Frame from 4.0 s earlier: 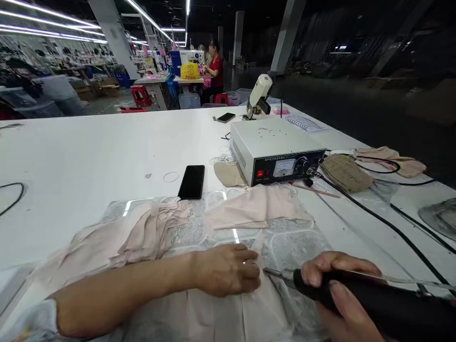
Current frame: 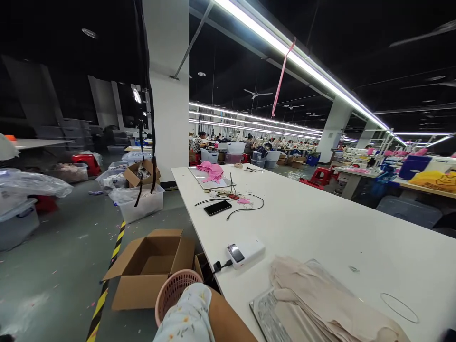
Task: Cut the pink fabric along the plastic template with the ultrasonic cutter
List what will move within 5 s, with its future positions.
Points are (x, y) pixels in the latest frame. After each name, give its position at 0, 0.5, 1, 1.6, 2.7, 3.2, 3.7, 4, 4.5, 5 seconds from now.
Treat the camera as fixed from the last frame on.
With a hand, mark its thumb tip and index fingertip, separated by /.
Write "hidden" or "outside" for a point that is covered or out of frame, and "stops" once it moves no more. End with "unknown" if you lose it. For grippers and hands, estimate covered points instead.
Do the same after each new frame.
pale pink fabric piece: hidden hidden outside outside outside outside (323, 288) (335, 291) (315, 275) (315, 275)

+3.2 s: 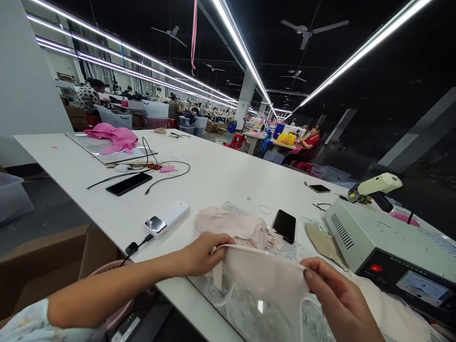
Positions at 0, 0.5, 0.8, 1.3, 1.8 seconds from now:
pale pink fabric piece: (264, 276) (231, 223) (237, 222) (226, 217) (226, 217)
pale pink fabric piece: (388, 314) (388, 314) (388, 314) (388, 314) (403, 312)
left hand: (222, 251)/(235, 253) (213, 210)/(216, 210) (224, 220)/(231, 214) (282, 258)/(286, 260) unknown
right hand: (307, 266)/(298, 271) (258, 209)/(260, 206) (254, 222)/(255, 214) (345, 290)/(335, 282) (372, 332)/(352, 312)

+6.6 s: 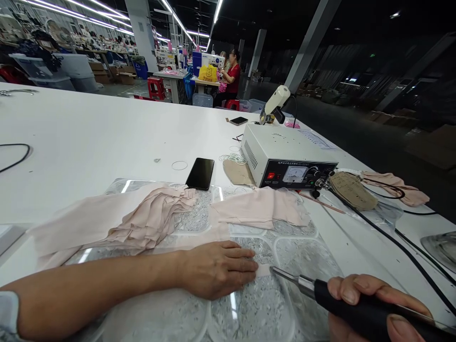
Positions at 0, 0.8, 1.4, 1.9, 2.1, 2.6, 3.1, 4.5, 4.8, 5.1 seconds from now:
black handheld ultrasonic cutter: hidden (368, 308) (355, 302) (356, 302) (356, 301) (360, 299) (361, 300) (391, 304) (393, 306) (384, 307)
pale pink fabric piece: (182, 280) (179, 285) (178, 291) (178, 293) (177, 294) (178, 292) (177, 292) (179, 280) (179, 281) (179, 286)
left hand: (244, 288)/(255, 280) (245, 286)/(251, 281) (244, 281)/(248, 274) (243, 281)/(249, 276) (242, 283)/(249, 276) (240, 279)/(247, 277) (240, 277)/(243, 277) (238, 258)/(248, 264) (245, 267)/(251, 267) (243, 268)/(249, 268)

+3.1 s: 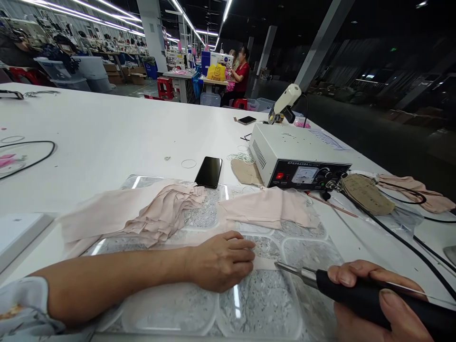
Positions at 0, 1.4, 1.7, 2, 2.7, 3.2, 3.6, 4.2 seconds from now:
black handheld ultrasonic cutter: (373, 302) (405, 308) (408, 310) (398, 310) (379, 306) (381, 304) (367, 297) (367, 297)
pale pink fabric piece: (187, 283) (189, 272) (190, 272) (189, 277) stops
left hand: (247, 273)/(250, 273) (245, 254)/(255, 261) (253, 264)/(259, 264) (251, 265)/(256, 265) (249, 267)/(248, 267) (251, 270)/(256, 267) stops
right hand: (379, 289)/(380, 285) (386, 283)/(378, 278) (383, 280)/(375, 276) (389, 291)/(384, 284) (380, 292)/(380, 288) (376, 288)/(374, 282) (359, 282)/(357, 275) (350, 279)/(351, 276)

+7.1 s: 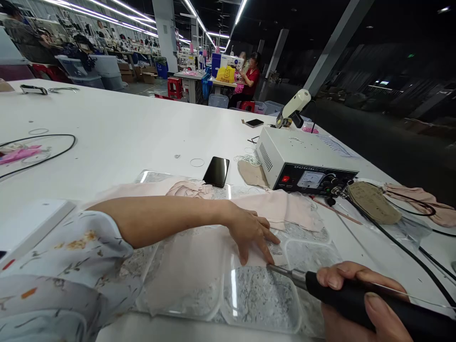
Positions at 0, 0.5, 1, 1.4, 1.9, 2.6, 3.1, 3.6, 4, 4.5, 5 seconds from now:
black handheld ultrasonic cutter: (367, 306) (357, 301) (345, 302) (341, 299) (332, 298) (351, 309) outside outside outside (420, 332) (425, 341)
pale pink fabric piece: (199, 256) (199, 258) (197, 260) (197, 261) (195, 261) (198, 264) (235, 260) (257, 276) (263, 278) (257, 279) (255, 283)
left hand: (246, 266)/(272, 268) (246, 266)/(270, 270) (246, 266)/(271, 269) (246, 267)/(270, 272) (245, 267)/(269, 269) (254, 271)/(271, 262) (250, 311)/(259, 294) (246, 302)/(260, 278) (249, 293)/(263, 278) (253, 267)/(263, 273) (254, 269)/(261, 271)
right hand: (365, 288)/(364, 285) (361, 288)/(359, 287) (350, 285)/(351, 284) (344, 287)/(344, 281) (333, 286)/(335, 281) (362, 298)/(358, 289) outside/(408, 335) (417, 341)/(407, 326) (402, 311)/(390, 297) (378, 295)/(370, 284) (378, 298)/(375, 289)

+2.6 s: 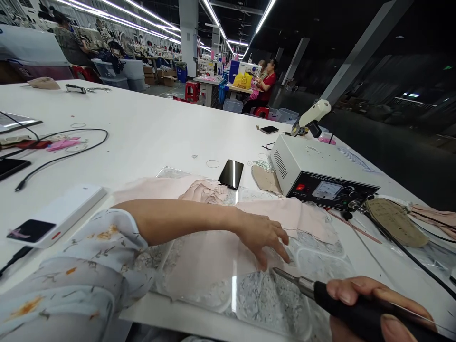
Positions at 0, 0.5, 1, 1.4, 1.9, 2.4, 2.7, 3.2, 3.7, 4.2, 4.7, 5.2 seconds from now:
black handheld ultrasonic cutter: (367, 316) outside outside outside outside outside outside (429, 339) (419, 325) (411, 318) (422, 322) outside
pale pink fabric piece: (210, 258) (246, 259) (267, 277) (274, 280) (267, 280) (265, 284) (264, 282) (259, 282) (258, 282) (257, 283) (258, 283) (268, 283)
left hand: (264, 272)/(281, 266) (260, 309)/(269, 295) (256, 299)/(270, 280) (259, 292)/(273, 280) (264, 268)/(274, 275) (265, 270)/(271, 273) (264, 272)/(272, 273) (263, 273)/(271, 274) (262, 274)/(270, 273) (261, 273)/(270, 274) (262, 272)/(272, 275) (269, 268)/(290, 274)
right hand: (379, 307)/(375, 299) outside outside (421, 328)/(409, 314) (396, 309)/(388, 297) (396, 312)/(392, 303) (407, 317)/(402, 306) (392, 298)/(396, 293) (386, 293)/(391, 292) (376, 288)/(385, 287) (384, 285)/(389, 285) (413, 313)/(403, 305)

